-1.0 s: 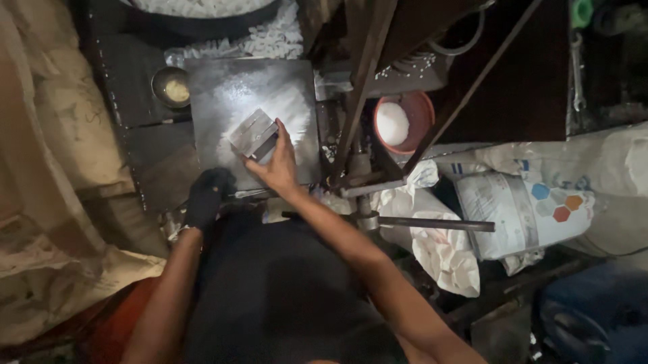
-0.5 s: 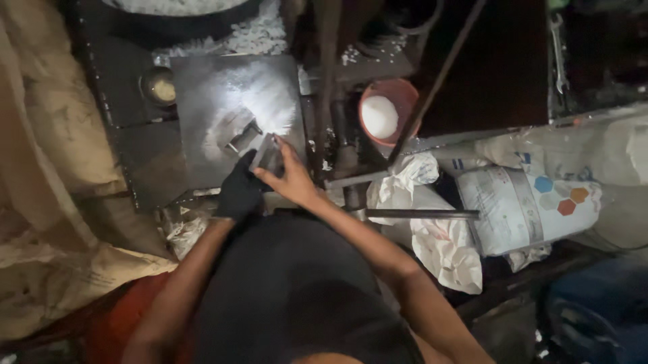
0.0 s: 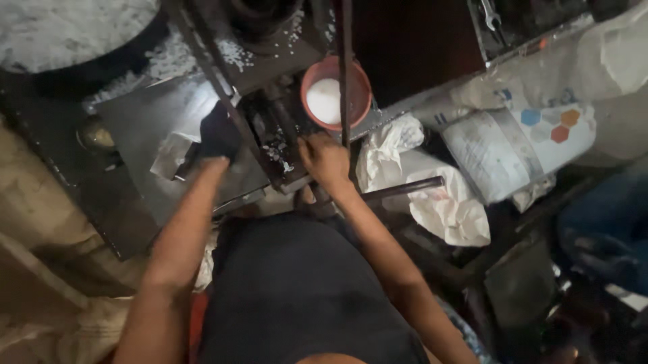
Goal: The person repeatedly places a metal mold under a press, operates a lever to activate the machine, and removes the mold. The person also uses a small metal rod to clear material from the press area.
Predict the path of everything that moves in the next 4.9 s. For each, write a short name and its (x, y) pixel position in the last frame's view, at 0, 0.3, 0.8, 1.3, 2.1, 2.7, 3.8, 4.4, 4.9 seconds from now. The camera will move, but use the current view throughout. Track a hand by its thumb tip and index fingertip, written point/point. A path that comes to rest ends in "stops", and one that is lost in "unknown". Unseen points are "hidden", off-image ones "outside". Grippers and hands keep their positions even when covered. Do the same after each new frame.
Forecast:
metal mold block: hidden hidden hidden hidden (225, 154) (178, 160) (177, 147) (160, 155) (173, 163)
metal mold plate with pins: (174, 156) (174, 156) (167, 170) (187, 169) hidden hidden (164, 169) (143, 172) (158, 167)
left hand: (238, 107)/(231, 96) (249, 96)/(245, 88) (193, 192)/(149, 147) (181, 151)/(193, 147) (221, 170)/(218, 134) (157, 141)/(160, 134) (173, 190)/(150, 169) (178, 187)/(131, 162) (192, 182)/(176, 180)
right hand: (301, 138)/(305, 134) (300, 139)/(304, 135) (304, 138)/(303, 126) (300, 134)/(306, 133) (300, 139)/(304, 136) (192, 165)/(200, 166) (181, 122)/(179, 126) (177, 160)/(144, 134) (185, 165)/(168, 152)

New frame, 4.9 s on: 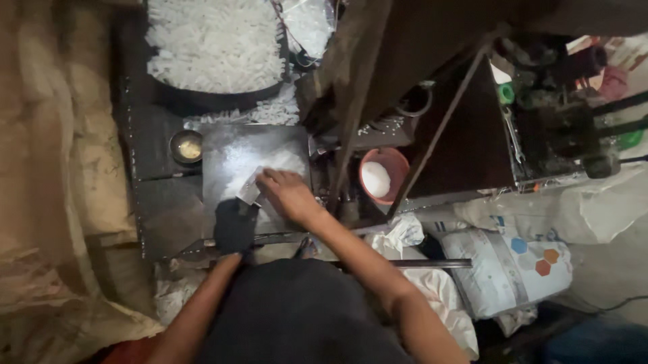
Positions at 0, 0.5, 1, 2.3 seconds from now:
metal mold block: (253, 188) hidden hidden (288, 155)
short metal lever handle: hidden (348, 232) (361, 226) (349, 229)
left hand: (256, 209)/(241, 204) (313, 160)/(304, 146) (303, 178)/(295, 167) (288, 177)/(277, 147)
right hand: (270, 192)/(261, 178) (357, 190)/(359, 188) (347, 198)/(347, 196) (364, 190)/(366, 188)

